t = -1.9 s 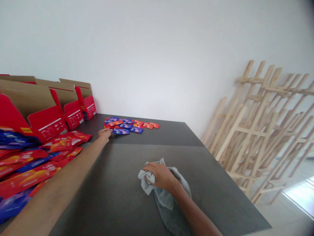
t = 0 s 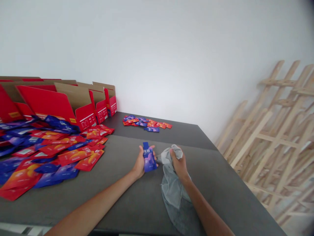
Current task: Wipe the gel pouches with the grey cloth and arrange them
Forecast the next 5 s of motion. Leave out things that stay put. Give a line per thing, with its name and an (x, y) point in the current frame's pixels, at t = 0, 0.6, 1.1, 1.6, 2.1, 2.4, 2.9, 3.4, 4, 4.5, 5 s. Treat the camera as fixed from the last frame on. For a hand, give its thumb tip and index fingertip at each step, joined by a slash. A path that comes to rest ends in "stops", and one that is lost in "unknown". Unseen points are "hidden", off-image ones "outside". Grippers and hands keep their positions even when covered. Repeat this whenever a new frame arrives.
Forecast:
grey cloth: (176, 188) (175, 192) (176, 192) (176, 193) (176, 193) (176, 194) (176, 194) (177, 192) (176, 193) stops
purple gel pouch: (149, 158) (154, 156) (156, 158) (153, 168) (154, 168) (153, 166) (154, 161) (151, 162) (157, 160) (156, 164) (155, 168)
left hand: (142, 145)/(154, 146) (149, 149)/(162, 153) (151, 150)/(165, 156) (153, 150)/(165, 159) (153, 150)/(166, 159) (153, 150)/(166, 159) (152, 148)/(164, 155) (153, 148)/(156, 154) (157, 154)/(161, 151) (159, 157)/(162, 152) (159, 157)/(163, 152)
right hand: (172, 150)/(171, 150) (156, 169)/(152, 166) (155, 172)/(151, 169) (158, 168)/(154, 164) (159, 165)/(155, 161) (158, 165)/(154, 163) (156, 172)/(151, 168) (167, 157)/(165, 154) (155, 173)/(150, 171) (158, 169)/(153, 165) (162, 162)/(159, 158)

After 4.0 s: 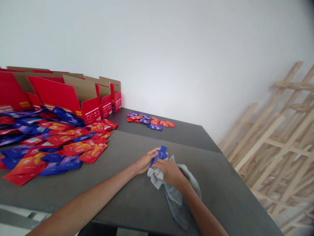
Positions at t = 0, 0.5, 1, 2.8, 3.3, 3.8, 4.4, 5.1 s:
purple gel pouch: (159, 157) (158, 162) (157, 166) (121, 145) hidden hidden hidden hidden
left hand: (160, 152)/(164, 149) (161, 155)/(165, 151) (161, 155)/(165, 151) (120, 139)/(125, 137) unknown
right hand: (157, 170)/(151, 168) (159, 166)/(155, 163) (164, 160)/(161, 156) (160, 169)/(155, 165) (160, 170)/(154, 165) (159, 171)/(154, 167) stops

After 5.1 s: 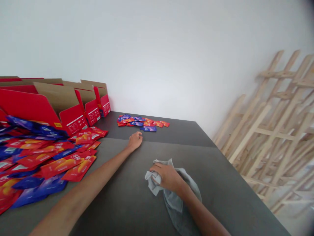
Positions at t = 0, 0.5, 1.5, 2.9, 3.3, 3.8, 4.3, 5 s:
purple gel pouch: (149, 129) (149, 129) (154, 131) (151, 166) (153, 178) (151, 178) (150, 176) (151, 174)
left hand: (141, 137)/(142, 137) (142, 129)/(139, 129) (148, 129)/(148, 129) (153, 153)/(161, 156) (156, 156)/(165, 162) (157, 157)/(167, 161) (156, 156)/(163, 160) (153, 153)/(152, 154)
right hand: (153, 178)/(149, 173) (155, 178)/(149, 172) (155, 175)/(151, 170) (150, 182)/(145, 180) (157, 168)/(153, 164) (158, 166)/(154, 162) (154, 174)/(149, 170) (165, 161)/(164, 159)

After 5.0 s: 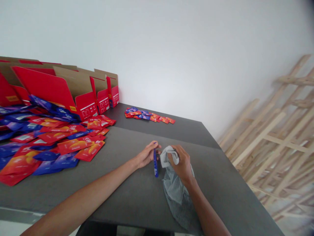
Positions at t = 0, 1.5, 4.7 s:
left hand: (159, 145)/(157, 146) (162, 153)/(166, 150) (37, 95)/(44, 98)
right hand: (170, 153)/(169, 151) (157, 168)/(151, 165) (156, 167)/(152, 163)

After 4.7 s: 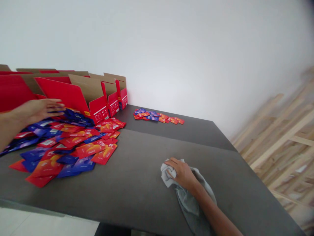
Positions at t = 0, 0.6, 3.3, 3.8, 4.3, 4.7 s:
grey cloth: (190, 195) (190, 197) hidden (184, 194) (185, 194) (188, 191)
purple gel pouch: (153, 118) (153, 118) (167, 154) (169, 151) (172, 156) (172, 165)
left hand: (57, 103)/(62, 105) (150, 144)/(154, 141) (163, 145)/(172, 146) (164, 146)/(175, 150) (169, 149)/(179, 155) (172, 153)/(182, 158)

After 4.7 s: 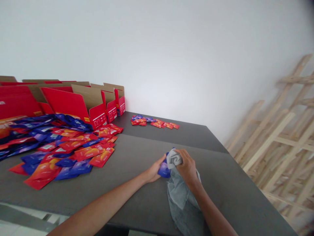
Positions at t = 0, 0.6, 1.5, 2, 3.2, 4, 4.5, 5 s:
purple gel pouch: (166, 166) (165, 162) (165, 164) (165, 163) (162, 165) (171, 178) (161, 158) (164, 163)
left hand: (166, 155)/(176, 160) (164, 153)/(174, 157) (165, 153)/(174, 158) (165, 153)/(173, 159) (166, 155)/(167, 150) (175, 171)/(172, 176) (160, 150)/(166, 150) (165, 153)/(173, 156)
right hand: (180, 162)/(172, 153) (176, 165)/(166, 158) (180, 163)/(170, 156) (178, 164)/(168, 156) (176, 165)/(167, 158) (185, 156)/(182, 150) (175, 165)/(168, 161) (175, 164)/(167, 158)

